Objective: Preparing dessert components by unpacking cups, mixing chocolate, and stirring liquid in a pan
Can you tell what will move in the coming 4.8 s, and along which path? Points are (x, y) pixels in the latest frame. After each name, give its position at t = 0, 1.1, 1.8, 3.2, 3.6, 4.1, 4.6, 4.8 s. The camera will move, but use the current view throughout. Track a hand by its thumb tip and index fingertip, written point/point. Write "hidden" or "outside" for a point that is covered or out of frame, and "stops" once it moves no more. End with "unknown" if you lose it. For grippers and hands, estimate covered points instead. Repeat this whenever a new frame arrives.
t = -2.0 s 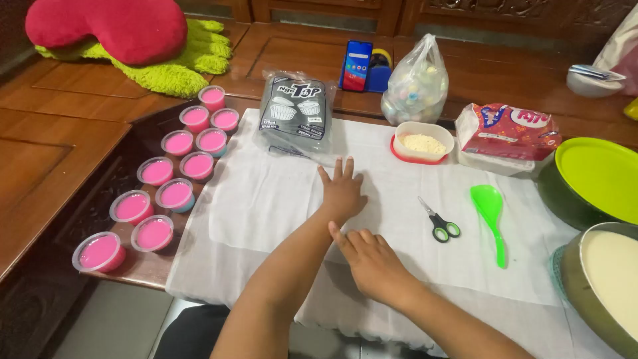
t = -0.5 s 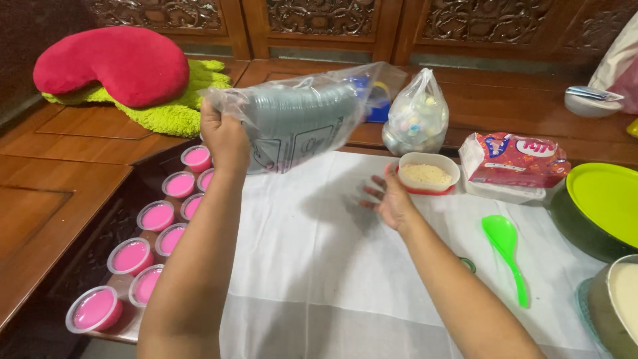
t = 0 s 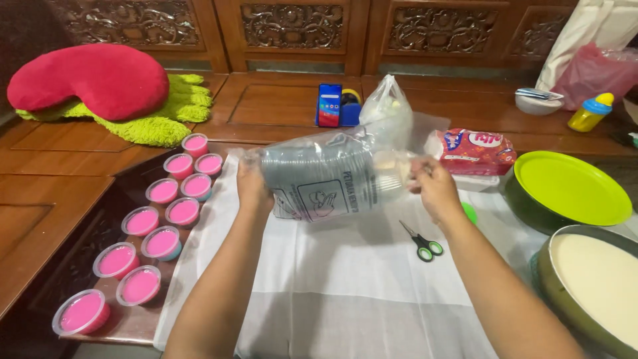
printed plastic bag of clear cups: (324, 177) (357, 197) (360, 201) (364, 203) (364, 204) (363, 200) (358, 201) (357, 199)
black and green scissors: (423, 243) (423, 243) (433, 243) (455, 155) (420, 158) (391, 151) (379, 150) (372, 143)
left hand: (256, 154)/(256, 150) (372, 113)/(366, 122) (393, 126)/(405, 84) (433, 120)/(441, 132) (435, 116)/(445, 112) (443, 77)/(450, 75) (355, 113)/(352, 118) (359, 112)/(356, 115)
right hand: (415, 164)/(413, 165) (470, 179)/(470, 178) (436, 244)/(434, 247) (474, 168)/(450, 156) (423, 180)/(419, 155) (390, 174)/(392, 141) (383, 174)/(384, 145) (390, 168)/(380, 150)

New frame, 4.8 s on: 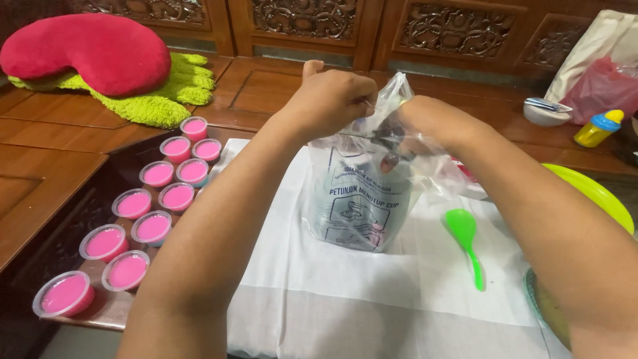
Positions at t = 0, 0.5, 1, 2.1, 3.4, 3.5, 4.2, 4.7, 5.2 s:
printed plastic bag of clear cups: (357, 197) (358, 199) (359, 199) (357, 197) (357, 197) (357, 197) (371, 201) (372, 200) (362, 206)
black and green scissors: (379, 142) (361, 143) (350, 145) (419, 250) stops
clear plastic strip: hidden hidden hidden (260, 220) (244, 209) (241, 206) hidden hidden hidden
left hand: (367, 109)/(364, 112) (370, 112)/(368, 112) (386, 78)/(383, 76) (267, 216)/(253, 200) (250, 226)/(243, 202) (239, 226)/(242, 204) (389, 143)/(374, 99) (396, 186)/(388, 174) (350, 158)/(354, 148)
right hand: (394, 169)/(385, 150) (361, 172)/(363, 142) (341, 118)/(326, 120) (414, 261)/(425, 252) (362, 205)/(361, 189) (358, 175)/(358, 152) (414, 124)/(416, 99) (401, 155)/(403, 163) (396, 177)/(393, 177)

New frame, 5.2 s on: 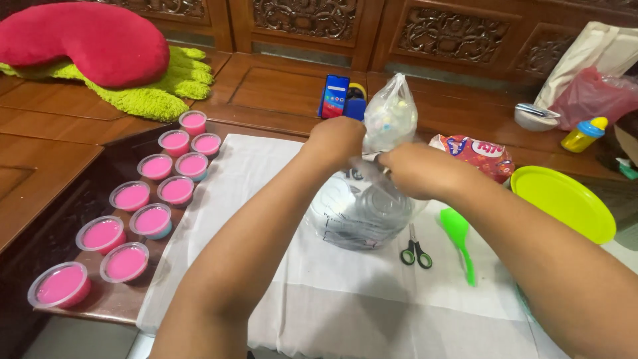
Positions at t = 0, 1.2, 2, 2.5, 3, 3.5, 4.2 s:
printed plastic bag of clear cups: (359, 204) (293, 197) (294, 194) (291, 189) (288, 190) (288, 191) (293, 192)
clear plastic cup with hinged lid: hidden hidden hidden hidden hidden (327, 259) (378, 285)
left hand: (348, 156)/(353, 147) (316, 252)/(322, 222) (316, 220)/(320, 209) (318, 218)/(319, 204) (314, 219)/(315, 205) (314, 218)/(315, 205) (309, 219)/(309, 209)
right hand: (394, 176)/(390, 177) (275, 209)/(280, 195) (304, 248)/(314, 232) (334, 269)/(340, 229) (334, 272)/(344, 239) (338, 282)/(339, 244) (388, 325)/(392, 307)

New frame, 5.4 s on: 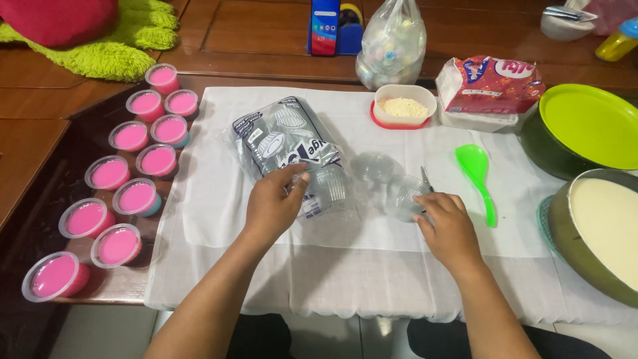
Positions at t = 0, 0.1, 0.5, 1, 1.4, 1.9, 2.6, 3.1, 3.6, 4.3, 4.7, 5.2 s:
clear plastic cup with hinged lid: (399, 193) (399, 195) (395, 206) (397, 199) stops
clear plastic cup with hinged lid: hidden hidden hidden (409, 188) (430, 159) (433, 166) (433, 168) (422, 156) (421, 154) (416, 155) (414, 156) (420, 154)
right hand: (416, 217)/(414, 202) (414, 218)/(411, 206) (409, 221)/(410, 212) (424, 195)/(424, 187) (433, 179)/(434, 180) (438, 183)/(435, 186) (437, 185)/(432, 188) (421, 173)/(418, 177) (414, 174)/(411, 178) (412, 175)/(408, 178) (411, 175)/(406, 179) (414, 174)/(411, 176)

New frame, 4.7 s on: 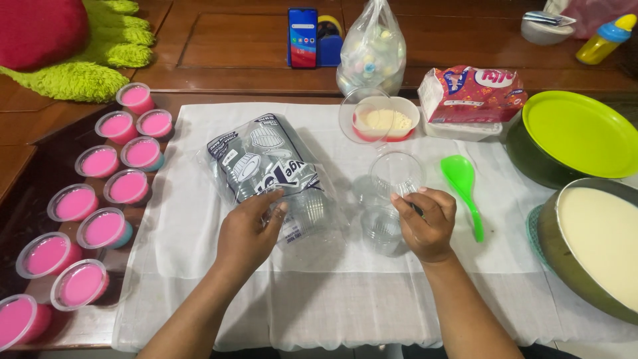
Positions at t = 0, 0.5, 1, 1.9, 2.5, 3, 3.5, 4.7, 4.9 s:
printed plastic bag of clear cups: (265, 168) (265, 167) (265, 166) (265, 165) (259, 167) (252, 169) stops
clear plastic cup with hinged lid: (397, 176) (403, 173) (411, 173) (382, 207) (381, 183) (376, 183) stops
clear ribbed plastic cups with lids: hidden hidden hidden hidden hidden hidden (304, 231) (423, 210) (422, 215)
left hand: (283, 206)/(281, 193) (284, 206)/(282, 193) (282, 207)/(281, 192) (282, 209)/(281, 194) (293, 209)/(285, 188) (296, 217)/(283, 177) (290, 215)/(277, 175) (290, 210)/(272, 173) (290, 209)/(270, 178)
right hand: (395, 193)/(390, 198) (399, 191)/(396, 194) (438, 182)/(435, 176) (391, 223)/(390, 214) (369, 223)/(375, 201) (311, 245)/(317, 205) (316, 251)/(320, 213) (410, 212)/(423, 195) (322, 258)/(310, 242)

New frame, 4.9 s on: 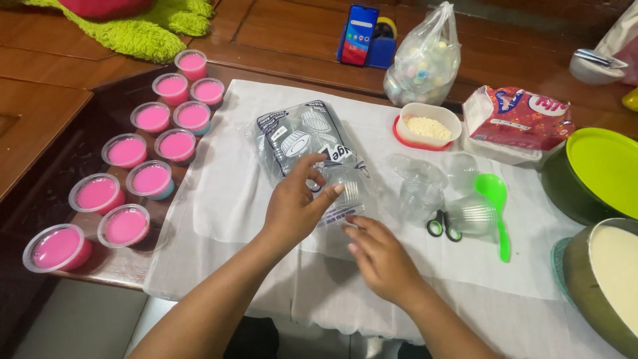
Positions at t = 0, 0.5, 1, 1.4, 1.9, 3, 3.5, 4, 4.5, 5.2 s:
clear ribbed plastic cups with lids: hidden hidden hidden hidden hidden hidden hidden (344, 203) (389, 256) (470, 271)
left hand: (339, 191)/(323, 159) (332, 196)/(339, 171) (327, 190)/(345, 171) (326, 192)/(346, 177) (326, 192)/(346, 172) (325, 189)/(346, 168) (325, 189)/(347, 167) (325, 189)/(347, 168) (321, 196)/(338, 168) (322, 198)/(339, 166)
right hand: (358, 245)/(348, 228) (337, 218)/(353, 176) (333, 219)/(340, 181) (338, 218)/(347, 175) (340, 216)/(347, 174) (347, 215)/(347, 174) (348, 214)/(346, 175) (347, 219)/(346, 182) (393, 287)/(378, 235) (472, 278)/(467, 257)

